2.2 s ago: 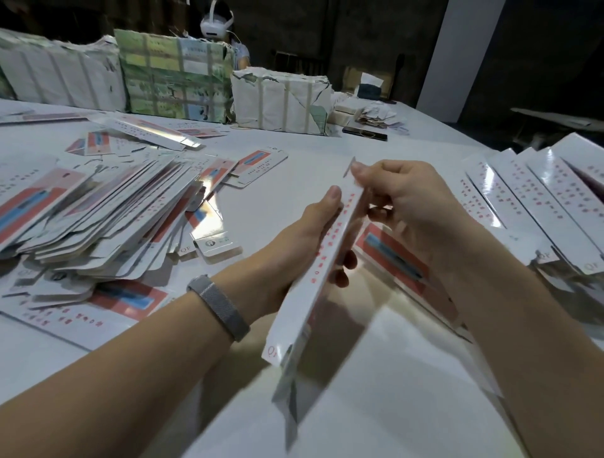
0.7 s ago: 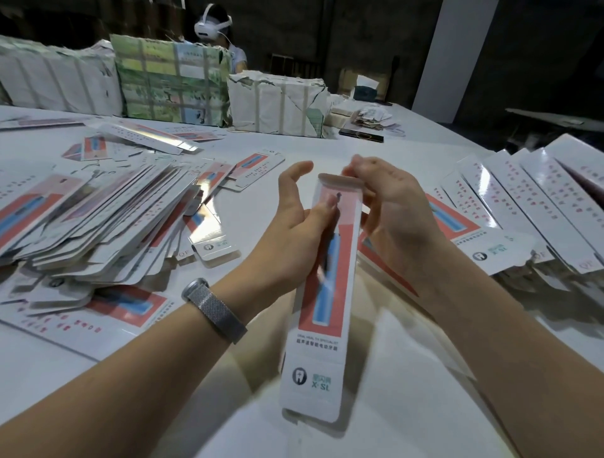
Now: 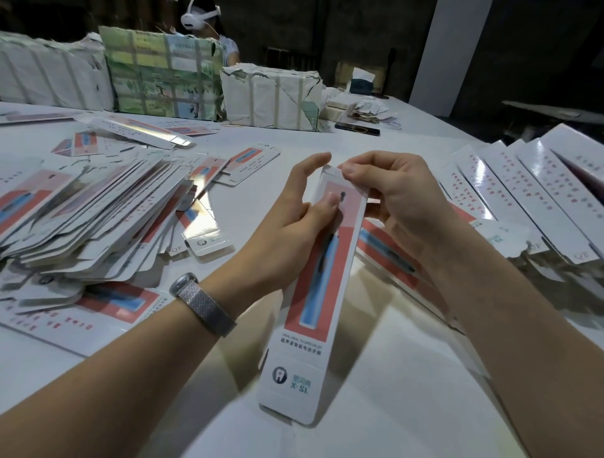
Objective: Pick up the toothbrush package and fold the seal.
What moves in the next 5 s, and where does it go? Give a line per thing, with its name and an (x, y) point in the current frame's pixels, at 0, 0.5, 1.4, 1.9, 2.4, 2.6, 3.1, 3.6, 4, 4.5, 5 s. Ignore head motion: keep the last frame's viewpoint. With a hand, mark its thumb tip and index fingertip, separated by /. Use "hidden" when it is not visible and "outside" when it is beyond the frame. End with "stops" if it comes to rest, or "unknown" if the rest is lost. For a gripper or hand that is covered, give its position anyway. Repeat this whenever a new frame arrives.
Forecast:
white and pink toothbrush box: (316, 288) (304, 285) (347, 238) (424, 238) (427, 233) stops
white and pink toothbrush box: hidden hidden hidden hidden hidden hidden (261, 168) (307, 224) (321, 249) (316, 256) (314, 271)
left hand: (335, 191)/(336, 156) (326, 182)/(332, 162) (305, 169)/(307, 154) (270, 166)/(279, 160) (197, 186)/(154, 163) (179, 187)/(167, 168) (244, 156)/(247, 108) (305, 203)/(330, 149) (332, 203)/(324, 167) (327, 185)/(342, 192) (309, 168)/(356, 205)
right hand: (341, 167)/(338, 176) (356, 156)/(335, 172) (317, 209)/(325, 165) (393, 211)/(406, 194) (311, 187)/(308, 190) (270, 215)/(264, 218) (287, 187)/(277, 177) (328, 166)/(338, 125) (349, 160)/(347, 140) (330, 165)/(324, 154) (318, 170)/(317, 178)

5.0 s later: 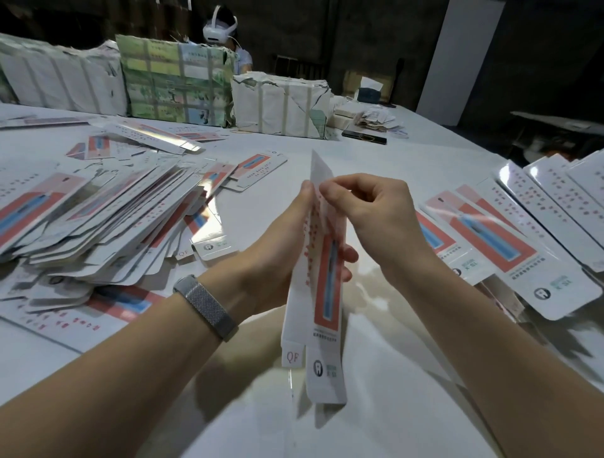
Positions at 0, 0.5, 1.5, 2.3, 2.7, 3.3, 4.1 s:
white and pink toothbrush box: (319, 279) (324, 283) (318, 273) (322, 299) (324, 295) (313, 291) (363, 229)
left hand: (316, 177)/(362, 214) (353, 192)/(366, 239) (315, 178)/(317, 164) (343, 200)/(324, 162) (348, 201)/(339, 161) (331, 186)/(330, 175) (316, 165)/(320, 138)
right hand: (325, 179)/(324, 186) (351, 162)/(361, 195) (328, 175)/(327, 167) (337, 183)/(329, 181) (347, 177)/(345, 184) (362, 163)/(335, 177) (330, 195)/(334, 152)

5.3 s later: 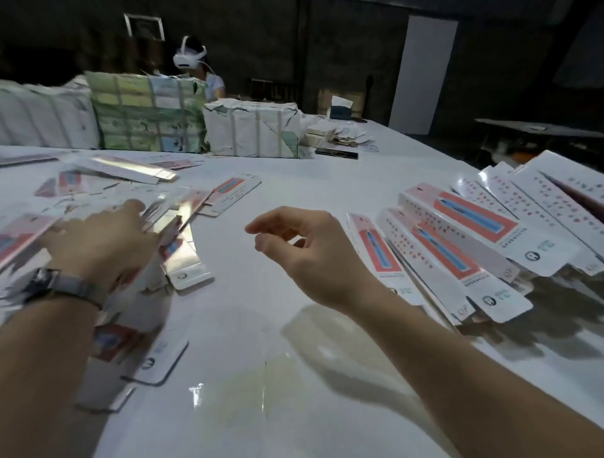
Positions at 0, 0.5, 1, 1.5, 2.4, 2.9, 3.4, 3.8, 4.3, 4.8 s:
white and pink toothbrush box: hidden (211, 195) (258, 269) (298, 277) (288, 300) (266, 284) (262, 275) (269, 288) (284, 299) (286, 311)
left hand: (181, 225)/(135, 207) (205, 206)/(217, 162) (278, 245)/(303, 188) (301, 240)/(294, 197) (303, 215)/(335, 251) (271, 194)/(321, 222) (275, 196)/(269, 170) (272, 202)/(275, 174) (285, 212)/(277, 186) (298, 223)/(289, 190)
right hand: (259, 237)/(245, 236) (254, 236)/(243, 226) (300, 199)/(306, 163) (320, 196)/(313, 169) (315, 189)/(314, 215) (297, 199)/(293, 176) (297, 198)/(294, 166) (297, 205)/(287, 188) (308, 203)/(308, 178) (307, 204)/(303, 210)

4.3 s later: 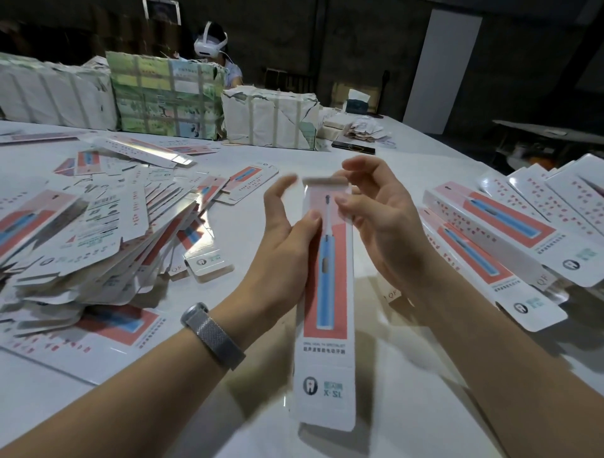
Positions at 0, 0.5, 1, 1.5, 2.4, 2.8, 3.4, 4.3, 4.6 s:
white and pink toothbrush box: (326, 295) (322, 306) (319, 308) (308, 308) (352, 231) (448, 253) (453, 257) stops
white and pink toothbrush box: hidden hidden hidden hidden hidden hidden hidden (257, 188) (312, 244)
left hand: (315, 204)/(307, 177) (327, 217)/(318, 182) (335, 220)/(336, 177) (325, 219)/(334, 187) (297, 179)/(298, 149) (325, 212)/(338, 192) (261, 198)/(277, 185) (252, 186)/(247, 125) (299, 240)/(326, 184)
right hand: (339, 196)/(340, 170) (336, 197)/(331, 204) (347, 189)/(347, 204) (357, 188)/(343, 205) (314, 219)/(327, 155) (410, 217)/(415, 211) (325, 210)/(324, 215) (288, 222)/(276, 217) (348, 172)/(357, 149)

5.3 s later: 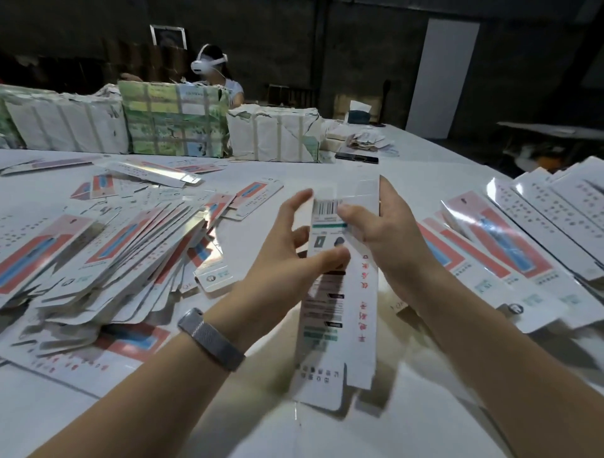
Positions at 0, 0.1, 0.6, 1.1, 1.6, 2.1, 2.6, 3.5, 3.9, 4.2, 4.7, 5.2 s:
white and pink toothbrush box: (338, 288) (326, 284) (310, 290) (315, 299) (316, 292) (313, 292) (320, 298) (331, 312) (320, 302) (331, 267) (487, 242) (470, 250)
left hand: (345, 254)/(325, 196) (341, 247)/(317, 193) (294, 197)/(348, 213) (322, 215)/(357, 240) (325, 215)/(347, 234) (302, 212)/(315, 190) (317, 214)/(315, 182) (331, 220)/(333, 185) (319, 209)/(329, 184) (309, 204)/(307, 162) (315, 207)/(327, 178) (280, 212)/(293, 198)
right hand: (342, 194)/(346, 183) (341, 196)/(367, 154) (333, 201)/(332, 192) (343, 199)/(353, 222) (353, 192)/(357, 218) (328, 212)/(320, 190) (350, 220)/(355, 180) (358, 194)/(354, 207) (369, 169)/(327, 193) (321, 206)/(312, 170) (437, 217)/(436, 185) (381, 175)/(369, 176)

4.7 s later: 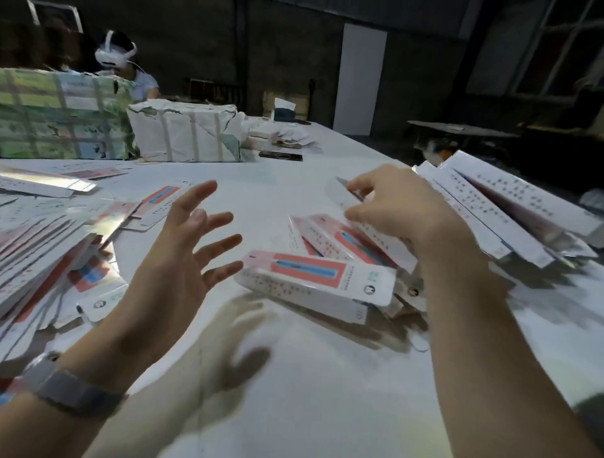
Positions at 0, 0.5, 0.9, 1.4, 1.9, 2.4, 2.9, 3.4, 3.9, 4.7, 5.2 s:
white and pink toothbrush box: (382, 231) (359, 242) (322, 259) stops
white and pink toothbrush box: hidden hidden hidden (127, 216) (218, 267) (220, 280) (221, 298) (229, 310) (220, 297) (223, 315) (229, 331)
left hand: (204, 211)/(221, 179) (172, 219)/(188, 202) (75, 280)/(56, 231) (106, 208)/(100, 140) (215, 242)/(247, 220) (222, 230)/(227, 210) (196, 206)/(261, 240) (232, 221)/(272, 267) (193, 200)/(262, 228) (218, 216)/(221, 203) (239, 233)/(223, 193)
right hand: (341, 211)/(340, 180) (276, 174)/(265, 175) (180, 242)/(154, 257) (205, 219)/(188, 221) (231, 224)/(220, 177) (253, 199)/(246, 155) (229, 196)/(229, 202) (253, 189)/(253, 219) (229, 203)/(225, 179) (220, 216)/(230, 211) (243, 195)/(242, 211)

